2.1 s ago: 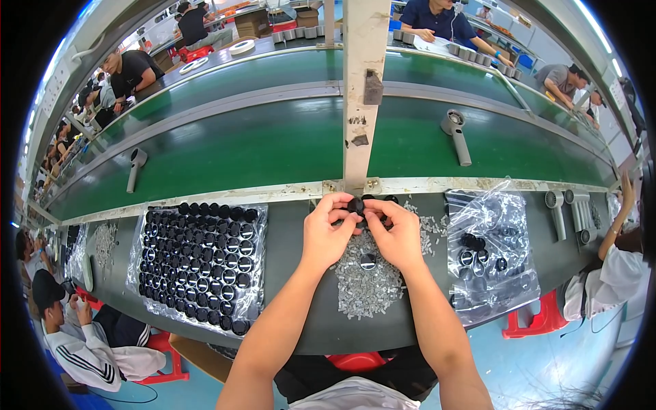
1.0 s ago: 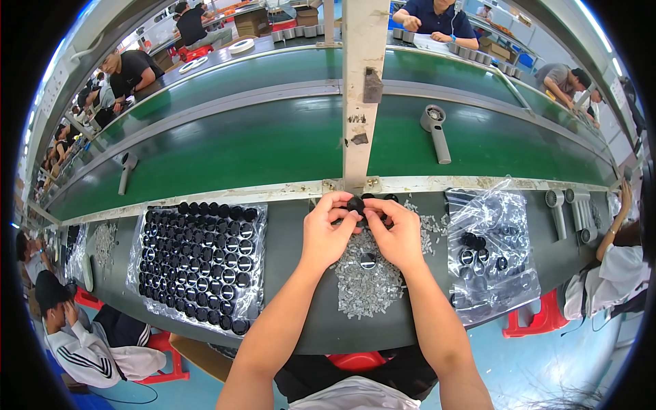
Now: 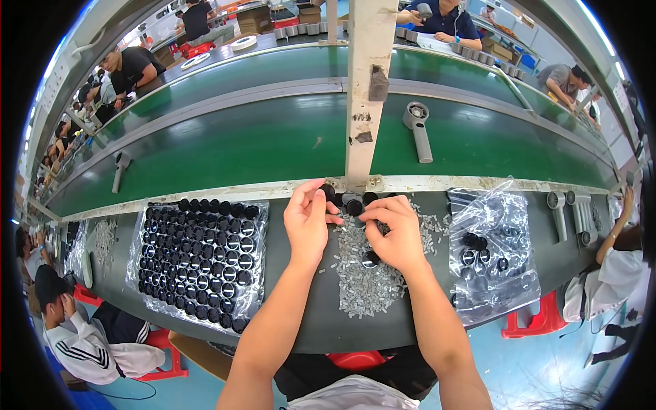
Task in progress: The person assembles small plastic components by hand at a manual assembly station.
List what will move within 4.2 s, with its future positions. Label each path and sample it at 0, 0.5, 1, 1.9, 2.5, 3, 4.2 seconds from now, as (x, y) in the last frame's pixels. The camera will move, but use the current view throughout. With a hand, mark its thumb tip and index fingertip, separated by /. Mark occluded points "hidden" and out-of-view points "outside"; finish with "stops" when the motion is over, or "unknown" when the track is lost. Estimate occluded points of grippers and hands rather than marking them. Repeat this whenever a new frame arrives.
round black cap: (327, 192) (337, 192) (355, 201) (358, 203) (360, 203) hidden (310, 246)
gray handheld fan housing: (419, 130) (419, 130) (419, 130) (419, 130) hidden hidden (277, 192)
left hand: (322, 191)/(324, 179) (342, 202)/(335, 183) (357, 212)/(350, 191) (360, 214)/(357, 191) (360, 215)/(356, 194) (318, 177)/(315, 163) (312, 198)/(298, 186)
right hand: (373, 220)/(367, 214) (366, 234)/(366, 229) (373, 215)/(375, 211) (375, 211)/(373, 200) (376, 211)/(373, 199) (377, 206)/(375, 191) (344, 257)/(339, 251)

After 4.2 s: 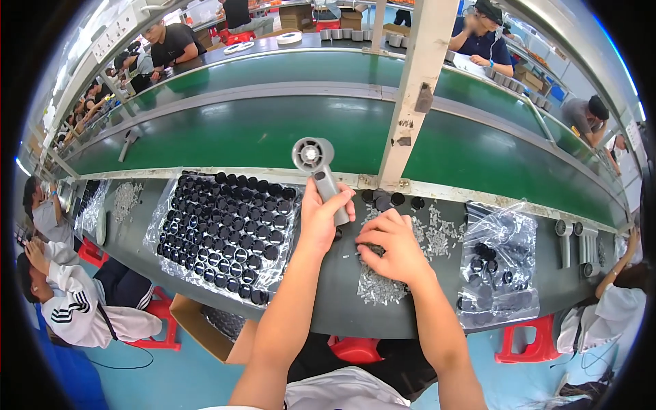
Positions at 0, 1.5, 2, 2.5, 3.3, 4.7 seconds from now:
round black cap: (337, 235) hidden hidden hidden (373, 218) (385, 202)
gray handheld fan housing: (322, 177) (374, 209) (376, 211) (362, 210) (311, 192) (360, 225)
left hand: (347, 191)/(335, 179) (379, 230)/(363, 205) (379, 233)/(363, 206) (369, 219)/(352, 200) (318, 190)/(306, 181) (374, 228)/(363, 195)
right hand: (367, 250)/(363, 243) (403, 212)/(404, 207) (392, 221)/(393, 215) (379, 231)/(376, 205) (380, 218)/(372, 218) (389, 212)/(392, 195)

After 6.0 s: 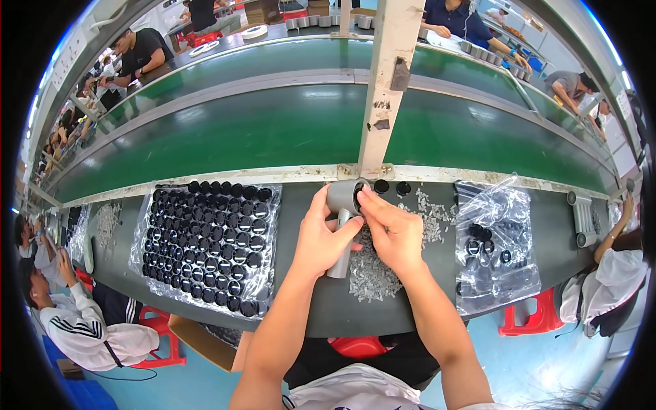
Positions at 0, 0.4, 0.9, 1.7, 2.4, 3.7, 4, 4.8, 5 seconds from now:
round black cap: (361, 194) (357, 194) (366, 212) (365, 222) (373, 229) (379, 216) (286, 124) (269, 113) (269, 113)
gray handheld fan housing: (342, 222) (339, 222) (348, 228) (356, 219) (367, 222) (362, 239) (287, 152) (265, 134) (265, 134)
left hand: (359, 219)/(339, 184) (354, 208)/(339, 185) (357, 219)/(345, 193) (356, 225)/(346, 187) (369, 239)/(356, 190) (339, 253)/(343, 246) (266, 154)/(285, 172) (222, 301)/(236, 226) (230, 322)/(225, 261)
right hand: (368, 210)/(362, 193) (368, 215)/(362, 190) (372, 210)/(380, 176) (357, 238)/(363, 188) (367, 229)/(365, 191) (369, 222)/(370, 180) (378, 214)/(375, 200) (379, 228)/(375, 215) (378, 228)/(375, 215)

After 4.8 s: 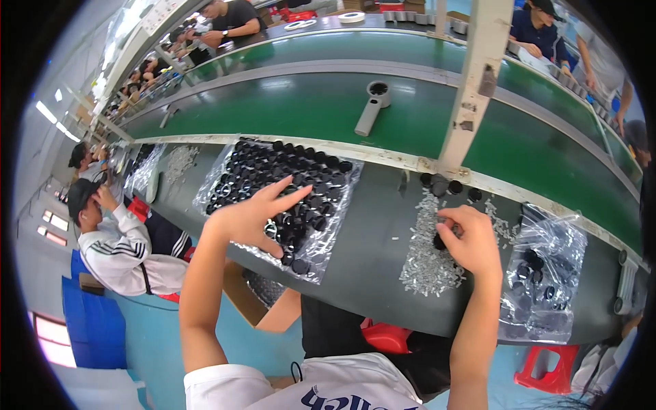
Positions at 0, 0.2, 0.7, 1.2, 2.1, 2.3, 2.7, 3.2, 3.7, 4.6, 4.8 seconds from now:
round black cap: (440, 242) (440, 242) (440, 242) (442, 235) (429, 216) (429, 215) (429, 214) (408, 190) (399, 183) (411, 179) (411, 179)
left hand: (276, 255)/(311, 188) (275, 277)/(290, 219) (303, 283)/(302, 221) (408, 238)/(418, 198) (422, 229)/(427, 200) (422, 229)/(427, 200) (420, 227)/(427, 200) (406, 201)/(405, 181) (401, 195)/(394, 174) (391, 248)/(386, 239) (396, 242)/(390, 236)
right hand: (443, 226)/(442, 213) (442, 225)/(442, 213) (447, 231)/(445, 221) (444, 238)/(446, 231) (441, 213)/(433, 218) (442, 213)/(434, 218) (442, 212)/(434, 216) (445, 205)/(439, 211) (448, 200)/(443, 204) (444, 203)/(443, 206) (445, 204)/(445, 206)

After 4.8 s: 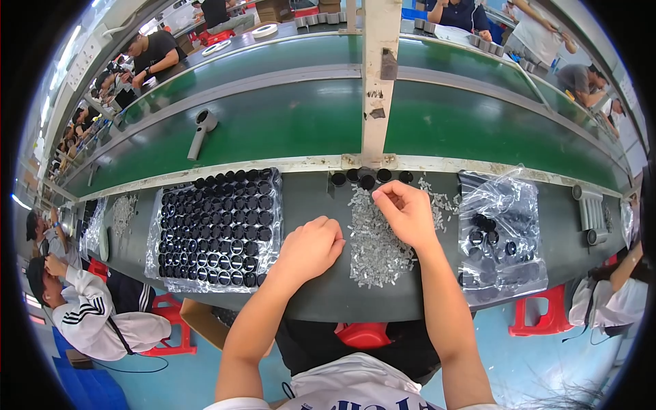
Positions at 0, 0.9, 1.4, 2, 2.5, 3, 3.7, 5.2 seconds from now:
left hand: (339, 242)/(332, 238) (352, 194)/(355, 181) (353, 195)/(355, 181) (355, 197)/(358, 181) (356, 197)/(361, 184) (356, 194)/(362, 184) stops
right hand: (377, 194)/(379, 196) (395, 188)/(386, 170) (388, 193)/(378, 175) (389, 195)/(376, 175) (386, 198)/(372, 177) (428, 177)/(424, 158) (422, 168)/(421, 152) (430, 167)/(414, 169)

